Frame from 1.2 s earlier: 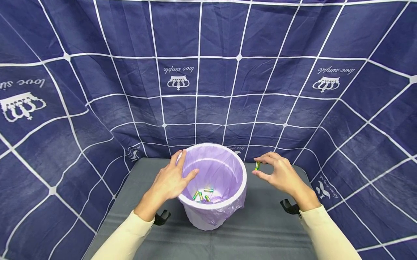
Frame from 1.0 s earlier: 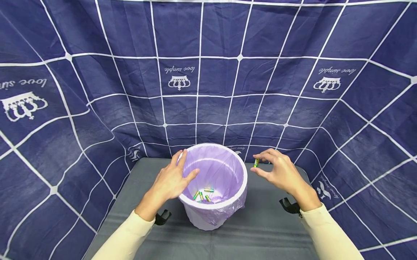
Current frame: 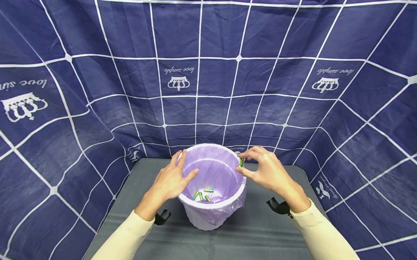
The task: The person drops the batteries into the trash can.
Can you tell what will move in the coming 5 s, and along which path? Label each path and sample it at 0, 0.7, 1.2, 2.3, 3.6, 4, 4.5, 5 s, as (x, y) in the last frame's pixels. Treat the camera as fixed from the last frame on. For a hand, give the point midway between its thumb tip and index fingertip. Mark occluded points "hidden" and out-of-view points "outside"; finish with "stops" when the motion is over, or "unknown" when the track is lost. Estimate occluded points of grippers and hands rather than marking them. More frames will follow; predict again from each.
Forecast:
green and gold battery: (241, 162) (234, 179) hidden hidden hidden hidden hidden hidden
right hand: (235, 165) (231, 168) (236, 169) (280, 177) (303, 219) stops

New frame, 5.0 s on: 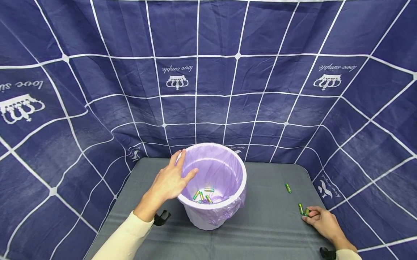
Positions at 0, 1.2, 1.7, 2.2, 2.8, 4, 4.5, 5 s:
green and gold battery: (307, 212) (296, 189) (284, 178) (268, 168) (245, 154) (208, 144) (201, 147) (209, 194)
right hand: (307, 216) (294, 193) (281, 182) (265, 172) (242, 159) (204, 147) (197, 148) (208, 153)

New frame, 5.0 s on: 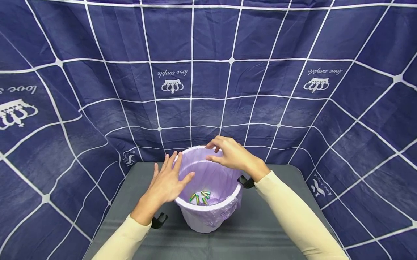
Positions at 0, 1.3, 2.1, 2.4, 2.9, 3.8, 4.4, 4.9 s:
right hand: (204, 155) (251, 163) (281, 181) (288, 192) (291, 206) (291, 213) (292, 214) (288, 212)

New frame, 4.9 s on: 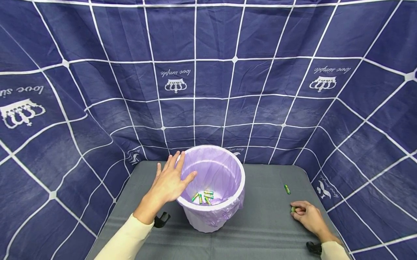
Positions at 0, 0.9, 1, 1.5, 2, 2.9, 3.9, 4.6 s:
green and gold battery: (293, 209) (277, 191) (273, 189) (264, 178) (254, 166) (222, 145) hidden hidden
right hand: (292, 213) (276, 194) (273, 191) (262, 180) (251, 167) (219, 146) (210, 150) (240, 149)

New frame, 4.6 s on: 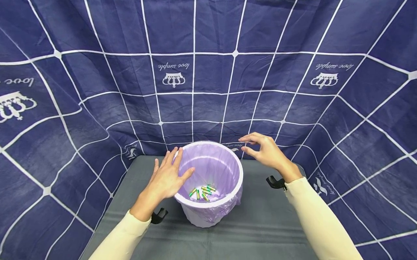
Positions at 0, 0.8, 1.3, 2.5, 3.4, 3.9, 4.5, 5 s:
right hand: (239, 146) (273, 162) (280, 176) (280, 192) (279, 192) (279, 192) (278, 187) (277, 180)

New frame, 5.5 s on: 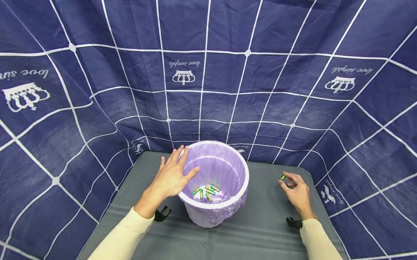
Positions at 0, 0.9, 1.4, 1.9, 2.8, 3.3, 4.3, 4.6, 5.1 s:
green and gold battery: (282, 178) (275, 169) (269, 164) (262, 159) (243, 153) (233, 149) (212, 141) (212, 141) hidden
right hand: (282, 178) (273, 170) (268, 165) (260, 162) (240, 155) (230, 150) (207, 142) (207, 142) (210, 148)

